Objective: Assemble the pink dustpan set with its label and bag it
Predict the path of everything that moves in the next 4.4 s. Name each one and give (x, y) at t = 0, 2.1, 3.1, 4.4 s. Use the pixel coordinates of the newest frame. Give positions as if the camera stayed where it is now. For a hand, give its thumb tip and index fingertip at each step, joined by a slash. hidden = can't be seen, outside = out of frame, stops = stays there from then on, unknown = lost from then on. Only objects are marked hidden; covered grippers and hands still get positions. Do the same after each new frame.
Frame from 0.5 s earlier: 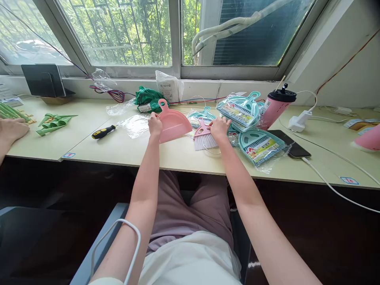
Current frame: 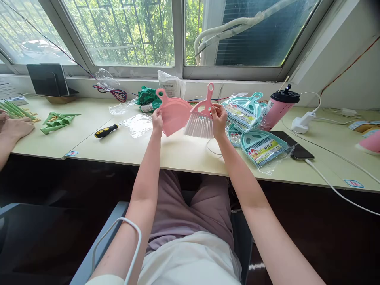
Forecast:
pink dustpan: (175, 114) (171, 112) (176, 114) (185, 116)
pink hand brush: (202, 116) (172, 112) (176, 115) (184, 117)
printed label card: hidden (178, 139) (193, 124) (195, 118)
left hand: (162, 109)/(164, 110) (168, 113)/(165, 111) (173, 115)/(169, 112) (184, 118)/(182, 113)
right hand: (210, 104)/(208, 105) (186, 137)/(187, 139) (192, 121)/(191, 125) (195, 122)/(196, 126)

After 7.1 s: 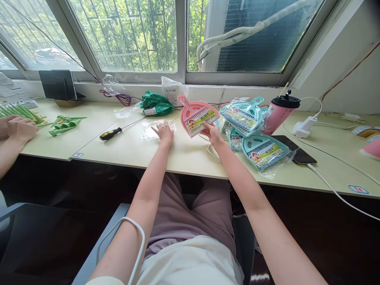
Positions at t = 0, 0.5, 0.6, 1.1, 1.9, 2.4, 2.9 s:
pink dustpan: (198, 116) (198, 117) (198, 115) (184, 128) (192, 121) (182, 132) (193, 125)
pink hand brush: (197, 115) (197, 115) (197, 114) (183, 127) (191, 119) (181, 131) (191, 124)
printed label card: (200, 121) (201, 121) (201, 120) (191, 130) (197, 125) (189, 133) (197, 128)
clear plastic bag: (154, 130) (163, 122) (162, 113) (159, 110) (169, 100) (167, 119) (173, 116)
left hand: (170, 129)/(168, 125) (167, 126)/(174, 122) (168, 121)/(173, 115) (152, 114)/(154, 109) (171, 114)/(175, 112) (159, 116)/(161, 112) (170, 118)/(172, 115)
right hand: (202, 122)/(203, 122) (203, 123)/(204, 122) (203, 121)/(203, 121) (194, 128)/(193, 128) (197, 125)/(199, 124) (191, 132)/(191, 131) (198, 129)/(198, 127)

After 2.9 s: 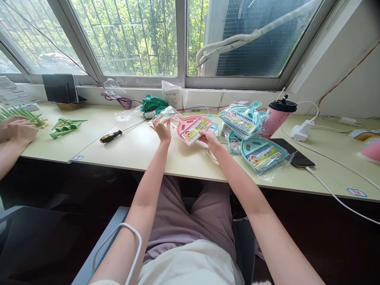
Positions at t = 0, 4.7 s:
pink dustpan: (192, 128) (199, 120)
pink hand brush: (191, 127) (198, 118)
clear plastic bag: (173, 120) (196, 114)
left hand: (170, 121)/(172, 118) (183, 113)/(192, 116)
right hand: (198, 132)/(198, 130) (207, 121)/(208, 121)

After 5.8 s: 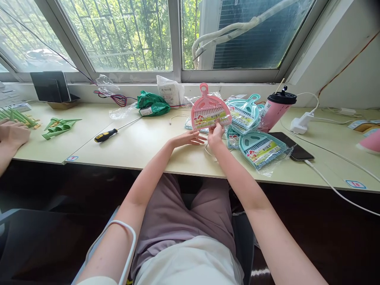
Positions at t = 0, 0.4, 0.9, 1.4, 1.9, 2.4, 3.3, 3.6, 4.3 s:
pink dustpan: (209, 110) (200, 114) (200, 116) (196, 115) (195, 113) (188, 116) (191, 117) (182, 114) (182, 120)
pink hand brush: (208, 108) (198, 112) (199, 114) (195, 113) (194, 112) (186, 114) (190, 116) (181, 114) (180, 118)
printed label card: (211, 120) (202, 122) (203, 123) (199, 121) (198, 119) (193, 121) (194, 122) (186, 118) (185, 123)
clear plastic bag: (208, 112) (200, 114) (200, 116) (196, 115) (195, 113) (188, 116) (190, 119) (182, 118) (183, 123)
left hand: (200, 130)/(206, 133) (193, 122)/(194, 113) (197, 128)/(193, 114) (194, 125)/(191, 113) (182, 113)/(190, 110) (171, 110)/(184, 108) (187, 126)/(184, 114) (176, 123)/(176, 117) (174, 127)/(176, 120)
right hand: (217, 118)/(218, 116) (211, 119)/(211, 116) (210, 119)/(211, 118) (202, 121)/(206, 117) (202, 119)/(207, 111) (197, 121)/(201, 116) (200, 122)/(201, 120) (211, 118)/(211, 110) (198, 120)/(198, 109)

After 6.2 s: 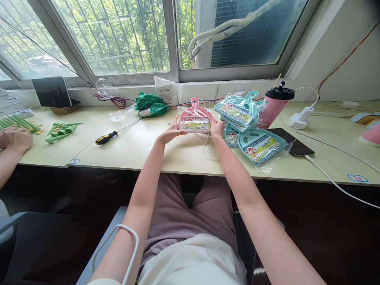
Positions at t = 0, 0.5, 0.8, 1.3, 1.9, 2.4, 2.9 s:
left hand: (187, 130)/(184, 113) (188, 126)/(177, 112) (181, 124)/(181, 118) (180, 120)/(180, 121) (179, 126)/(176, 121) (178, 128)/(178, 123) (180, 128)/(181, 124)
right hand: (208, 114)/(211, 124) (209, 114)/(210, 123) (205, 112)/(207, 121) (198, 123)/(201, 121) (204, 122)/(218, 114) (211, 119)/(212, 108) (198, 125)/(195, 119)

